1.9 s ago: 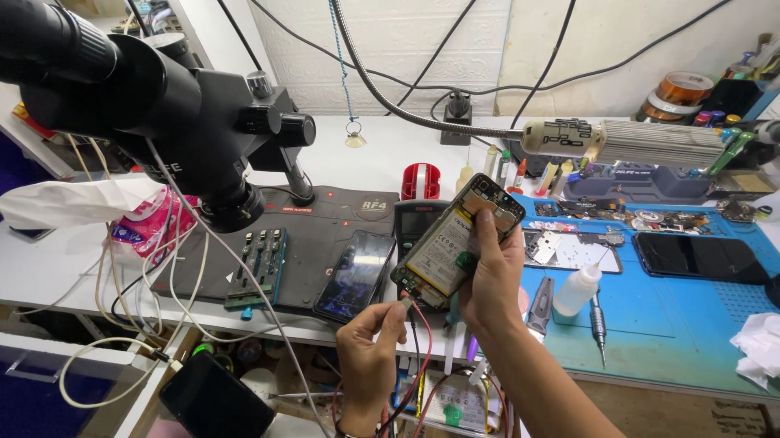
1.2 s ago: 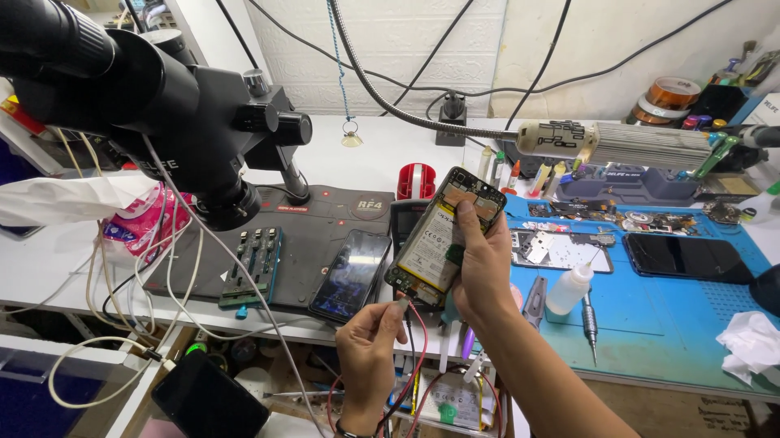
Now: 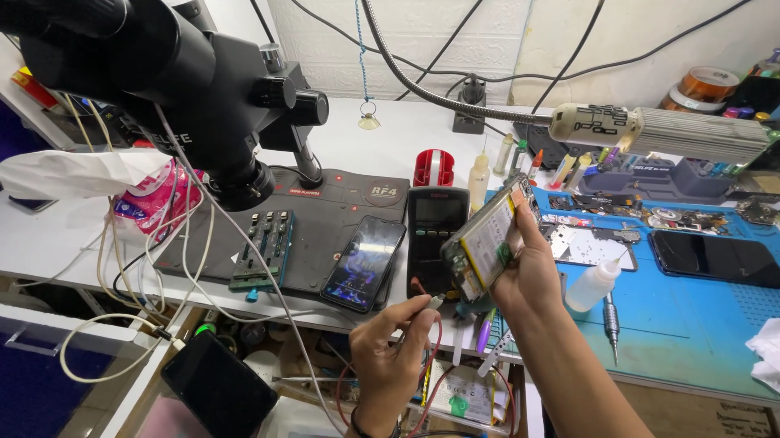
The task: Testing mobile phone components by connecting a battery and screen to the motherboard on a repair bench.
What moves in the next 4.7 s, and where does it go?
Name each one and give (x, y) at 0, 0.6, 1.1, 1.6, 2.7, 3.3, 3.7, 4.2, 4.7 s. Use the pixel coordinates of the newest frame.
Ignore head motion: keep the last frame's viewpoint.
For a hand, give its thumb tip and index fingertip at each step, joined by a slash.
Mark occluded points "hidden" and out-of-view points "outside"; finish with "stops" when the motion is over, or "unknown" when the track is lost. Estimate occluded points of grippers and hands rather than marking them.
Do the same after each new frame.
opened smartphone with exposed battery: (487, 240) (500, 244) (523, 247) (493, 250) (490, 248) (485, 244) (480, 240) (491, 251) (473, 262)
white charging cable: (434, 302) (421, 303) (423, 304) (430, 302) (434, 299) (430, 298) (427, 298) (432, 312) (419, 322)
left hand: (431, 313)/(429, 301) (416, 317)/(416, 305) (418, 316)/(416, 308) (435, 319)/(425, 315) (434, 313)/(431, 310) (432, 310)/(429, 304) (432, 311)/(427, 305) (446, 320)/(422, 284) (441, 319)/(429, 282)
right hand: (524, 207)/(509, 208) (520, 215)/(503, 214) (534, 213)/(521, 210) (528, 220)/(514, 222) (528, 216)/(519, 219) (523, 211)/(522, 217) (510, 206)/(511, 211) (523, 216)/(524, 224) (498, 230)/(499, 228)

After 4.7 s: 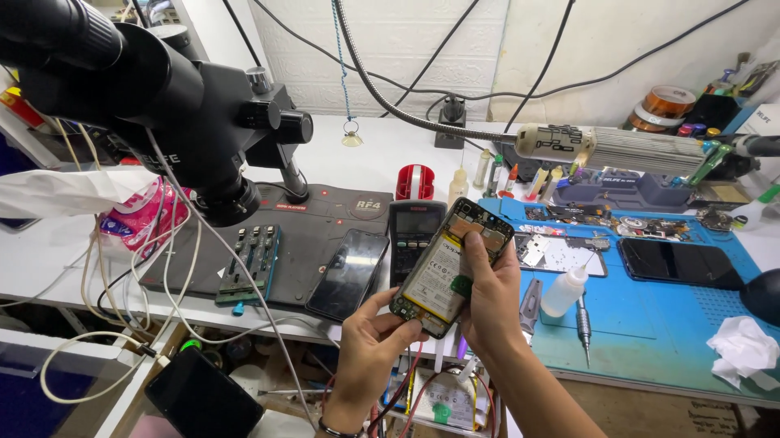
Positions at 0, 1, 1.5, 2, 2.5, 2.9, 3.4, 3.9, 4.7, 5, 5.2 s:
opened smartphone with exposed battery: (451, 268) (511, 313) (516, 306) (519, 305) (511, 311) (433, 387) (424, 397) (441, 405) stops
white charging cable: (402, 326) (421, 330) (428, 337) (431, 334) (423, 343) (417, 335) (421, 352) (439, 344) (430, 339) stops
left hand: (422, 322)/(411, 288) (435, 333)/(440, 324) (438, 343)/(431, 295) (442, 342)/(432, 325) (438, 344)/(429, 313) (434, 345)/(438, 323) (433, 348)/(439, 335) (395, 324)/(409, 350) (435, 355)/(412, 375) (434, 355)/(411, 373) (428, 350)/(404, 370)
right hand: (473, 237)/(475, 235) (480, 333)/(501, 267) (485, 330)/(493, 261) (489, 327)/(495, 260) (486, 337)/(484, 272) (412, 428)/(390, 353) outside/(404, 422) outside/(440, 427) outside/(460, 408) (461, 428)/(458, 412) (461, 426)/(459, 415)

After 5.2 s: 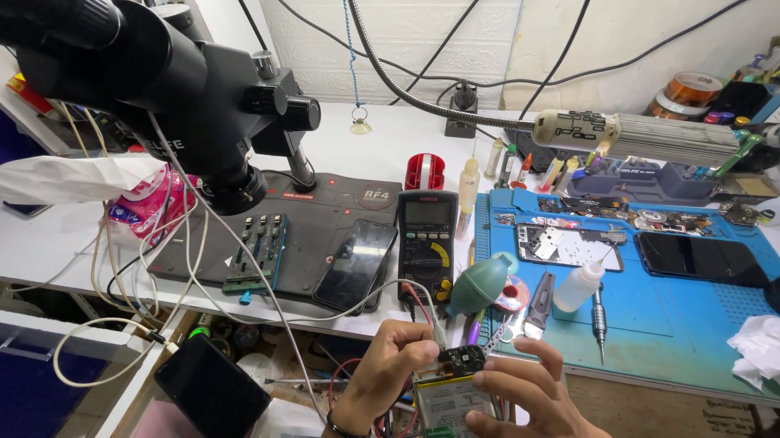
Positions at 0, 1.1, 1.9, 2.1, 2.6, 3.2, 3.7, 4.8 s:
opened smartphone with exposed battery: (452, 399) (447, 386) (471, 376) (554, 345) (548, 324) (552, 331) (645, 303) (539, 333)
white charging cable: (438, 335) (439, 320) (428, 309) (445, 322) (460, 349) (469, 345) (399, 302) (475, 357)
left hand: (436, 344)/(411, 365) (430, 329)/(409, 353) (409, 315)/(421, 355) (411, 319)/(415, 302) (460, 351)/(453, 374) (472, 358)/(470, 336) (393, 314)/(392, 302) (484, 366)/(474, 352)
right hand: (468, 422)/(467, 412) (461, 380)/(452, 362) (458, 378)/(451, 337) (497, 319)/(492, 287) (508, 334)/(491, 305) (517, 337)/(485, 317) (622, 302)/(589, 284) (525, 341)/(508, 322)

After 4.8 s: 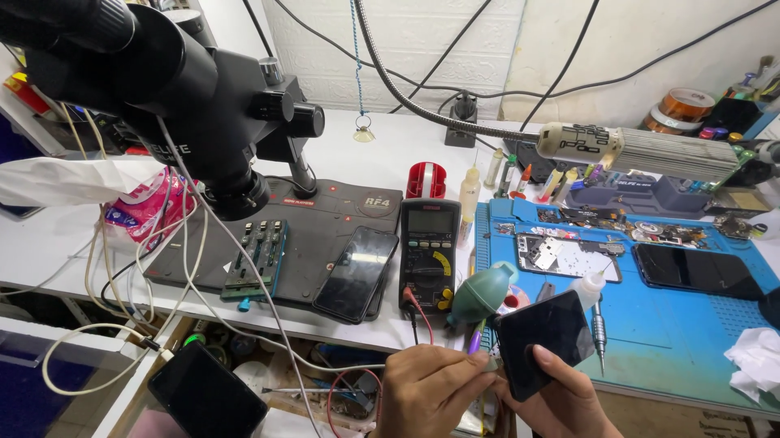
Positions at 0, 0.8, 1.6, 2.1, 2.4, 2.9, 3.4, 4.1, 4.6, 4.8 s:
opened smartphone with exposed battery: (545, 341) (569, 333) hidden hidden hidden (572, 361) (573, 358) (573, 360) (564, 363) (561, 363)
white charging cable: (491, 363) (490, 357) (628, 410) (628, 410) (628, 410) (628, 410) (557, 359) (544, 357) (527, 368) (520, 365)
left hand: (496, 373)/(487, 358) (491, 366)/(486, 361) (444, 386)/(447, 368) unknown
right hand: (531, 348)/(513, 329) (534, 350)/(522, 359) unknown

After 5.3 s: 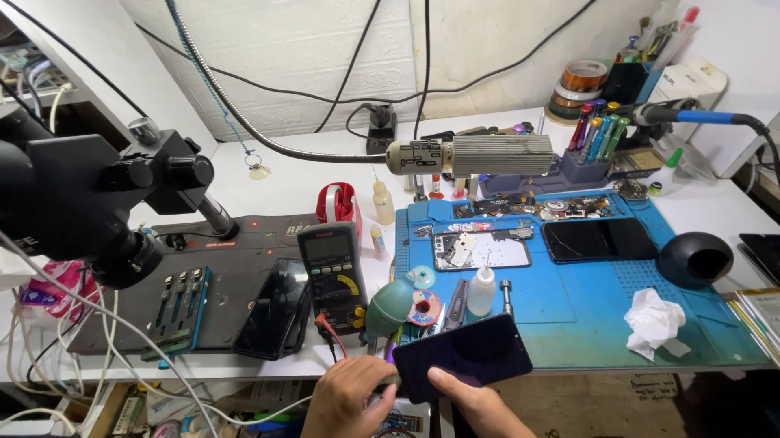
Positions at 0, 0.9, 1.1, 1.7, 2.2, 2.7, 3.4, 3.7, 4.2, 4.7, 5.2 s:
left hand: (388, 386)/(392, 379) (403, 381)/(401, 374) (403, 380)/(401, 373) (404, 392)/(399, 344) (418, 392)/(402, 345) (415, 385)/(391, 333) (447, 402)/(419, 334) (436, 390)/(410, 328) (392, 383)/(384, 367) (394, 379)/(392, 379) (397, 384)/(392, 376)
right hand: (432, 368)/(413, 361) (440, 374)/(436, 368) (440, 373)/(434, 369) (438, 373)/(434, 369) (435, 375)/(431, 371) (433, 372)/(435, 372) (432, 370)/(414, 365) (433, 371)/(418, 371) (437, 366)/(419, 362) (436, 367)/(420, 364) (433, 368)/(408, 368)

